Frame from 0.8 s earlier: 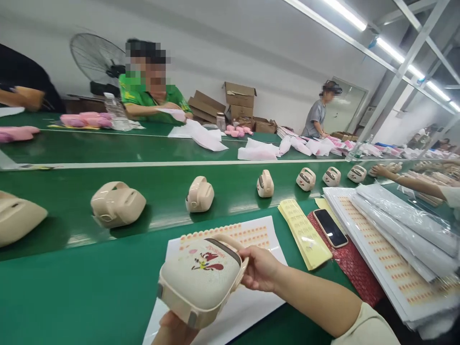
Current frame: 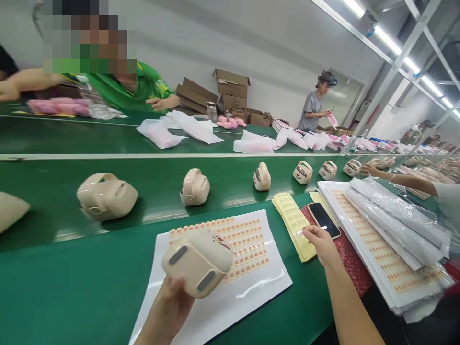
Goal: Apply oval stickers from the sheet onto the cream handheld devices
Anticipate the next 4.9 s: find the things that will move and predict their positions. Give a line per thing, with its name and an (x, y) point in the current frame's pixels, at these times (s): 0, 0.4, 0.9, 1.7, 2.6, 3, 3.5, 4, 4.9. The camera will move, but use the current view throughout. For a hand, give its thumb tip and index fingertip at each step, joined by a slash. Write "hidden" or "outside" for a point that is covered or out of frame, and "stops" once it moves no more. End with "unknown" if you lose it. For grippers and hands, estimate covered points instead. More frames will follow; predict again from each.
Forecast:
cream handheld device: (198, 261) (220, 257) (219, 255) (179, 261) (176, 258) (175, 259) (186, 255) (221, 273) (221, 274)
left hand: (181, 269)/(190, 240) (214, 259)/(199, 236) (213, 259)/(198, 237) (134, 271)/(166, 245) (149, 267)/(170, 237) (145, 269)/(167, 239) (160, 272)/(181, 239) (230, 296)/(225, 249) (227, 300)/(219, 255)
right hand: (300, 230)/(302, 235) (227, 248)/(235, 248) (228, 250)/(230, 253) (260, 226)/(257, 219) (197, 248)/(203, 251) (197, 249)/(203, 252) (220, 231)/(234, 223) (226, 253)/(222, 239) (222, 270)/(223, 228)

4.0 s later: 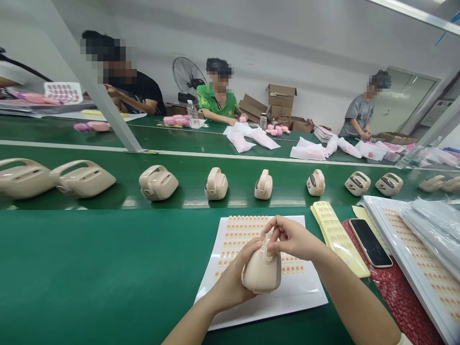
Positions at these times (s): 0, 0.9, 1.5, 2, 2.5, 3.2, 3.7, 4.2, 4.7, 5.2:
cream handheld device: (262, 265) (262, 264) (289, 202) (296, 188) (297, 215) (263, 246) (264, 250) (262, 252) (310, 178) (300, 185)
left hand: (265, 289)/(266, 244) (263, 292)/(261, 248) (260, 262)/(261, 244) (261, 263)/(263, 256) (259, 264)/(262, 258) (250, 258)/(255, 242) (253, 257)/(258, 251) (254, 260)/(256, 259) (261, 266)/(263, 263) (259, 264)/(262, 263)
right hand: (268, 249)/(266, 235) (262, 263)/(267, 225) (293, 194)/(301, 198) (307, 186)/(303, 184) (307, 193)/(308, 193) (285, 230)/(280, 228) (285, 236)/(277, 232) (284, 240)/(276, 238) (320, 169)/(321, 167) (295, 174)/(301, 173)

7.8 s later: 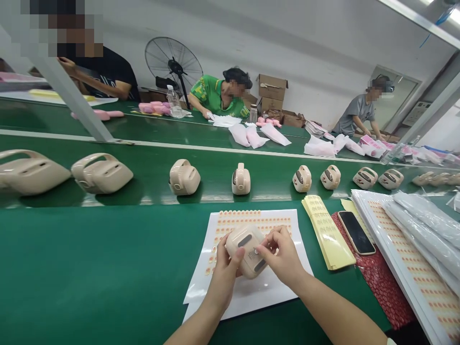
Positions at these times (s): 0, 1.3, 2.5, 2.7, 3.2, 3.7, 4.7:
cream handheld device: (247, 251) (211, 237) (211, 238) (210, 239) (210, 240) (212, 239) (232, 237)
left hand: (243, 243)/(236, 232) (193, 239)/(211, 219) (191, 241)/(210, 220) (188, 243)/(207, 221) (189, 244)/(208, 222) (193, 242)/(213, 221) (234, 254)/(227, 215)
right hand: (257, 247)/(261, 252) (232, 229)/(241, 222) (235, 235)/(239, 216) (232, 235)/(240, 220) (231, 236)/(240, 224) (245, 229)/(245, 208) (268, 214)/(270, 190)

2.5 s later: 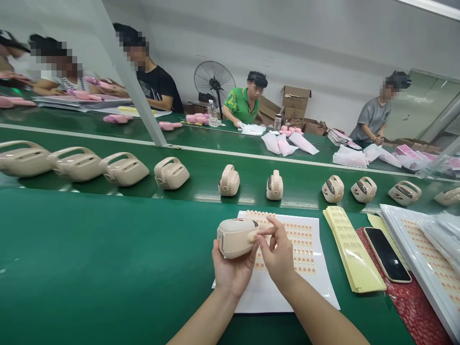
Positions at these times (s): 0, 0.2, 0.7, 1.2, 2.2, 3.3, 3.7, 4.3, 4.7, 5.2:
cream handheld device: (239, 238) (237, 238) (238, 240) (240, 238) (248, 243) (275, 258) (277, 263) (273, 198) (290, 190) (280, 187)
cream handheld device: (275, 186) (275, 186) (275, 186) (275, 186) (275, 186) (275, 186) (275, 186) (275, 186) (275, 186) (297, 223)
left hand: (221, 239)/(237, 221) (219, 240)/(235, 222) (219, 241)/(235, 223) (222, 239)/(239, 222) (258, 257)/(253, 218) (267, 284)/(267, 237) (268, 292)/(270, 243) (251, 235)/(251, 226) (250, 235)/(250, 227) (264, 257)/(268, 235)
right hand: (259, 238)/(264, 220) (257, 238)/(264, 224) (256, 239)/(264, 228) (269, 234)/(270, 213) (292, 222)/(294, 198) (280, 254)/(267, 222) (267, 241)/(278, 201) (272, 188)/(279, 171) (286, 179)/(293, 167) (306, 218)/(314, 198)

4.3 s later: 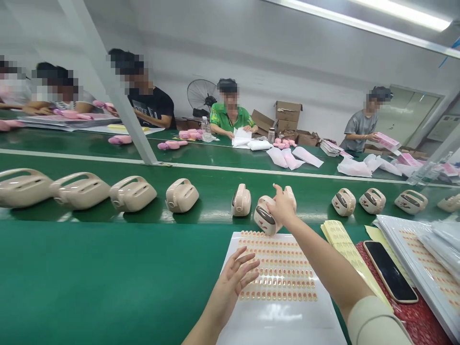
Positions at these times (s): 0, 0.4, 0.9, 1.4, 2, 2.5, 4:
cream handheld device: (268, 216) (286, 204) (280, 208) stops
cream handheld device: (290, 198) (290, 198) (293, 246) (265, 299) (261, 278) (267, 280) (226, 260)
left hand: (246, 259)/(247, 247) (245, 259)/(245, 249) (261, 285)/(264, 256) (229, 285)/(247, 264) (249, 270)/(248, 249) (257, 266)/(248, 250) (208, 259)/(225, 237)
right hand: (267, 203)/(274, 185) (282, 192)/(288, 180) (304, 234)/(311, 211) (341, 261)/(342, 260) (359, 266)/(364, 274) (271, 275)/(278, 278) (247, 251)/(261, 236)

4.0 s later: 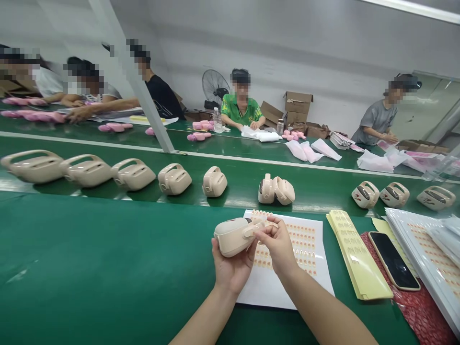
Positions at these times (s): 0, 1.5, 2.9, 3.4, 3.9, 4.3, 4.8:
cream handheld device: (237, 236) (274, 261) (332, 186) (323, 194) stops
cream handheld device: (266, 189) (266, 189) (266, 189) (266, 189) (248, 206) (251, 221) (255, 243)
left hand: (220, 236)/(235, 219) (272, 283)/(272, 240) (271, 265)/(274, 256) (272, 262)/(274, 255) (233, 237)/(246, 227) unknown
right hand: (255, 231)/(268, 220) (279, 251)/(268, 223) (328, 181)/(334, 174) (291, 183)/(295, 173) (262, 202)/(270, 185) (312, 236)/(316, 226) (361, 249)/(364, 254)

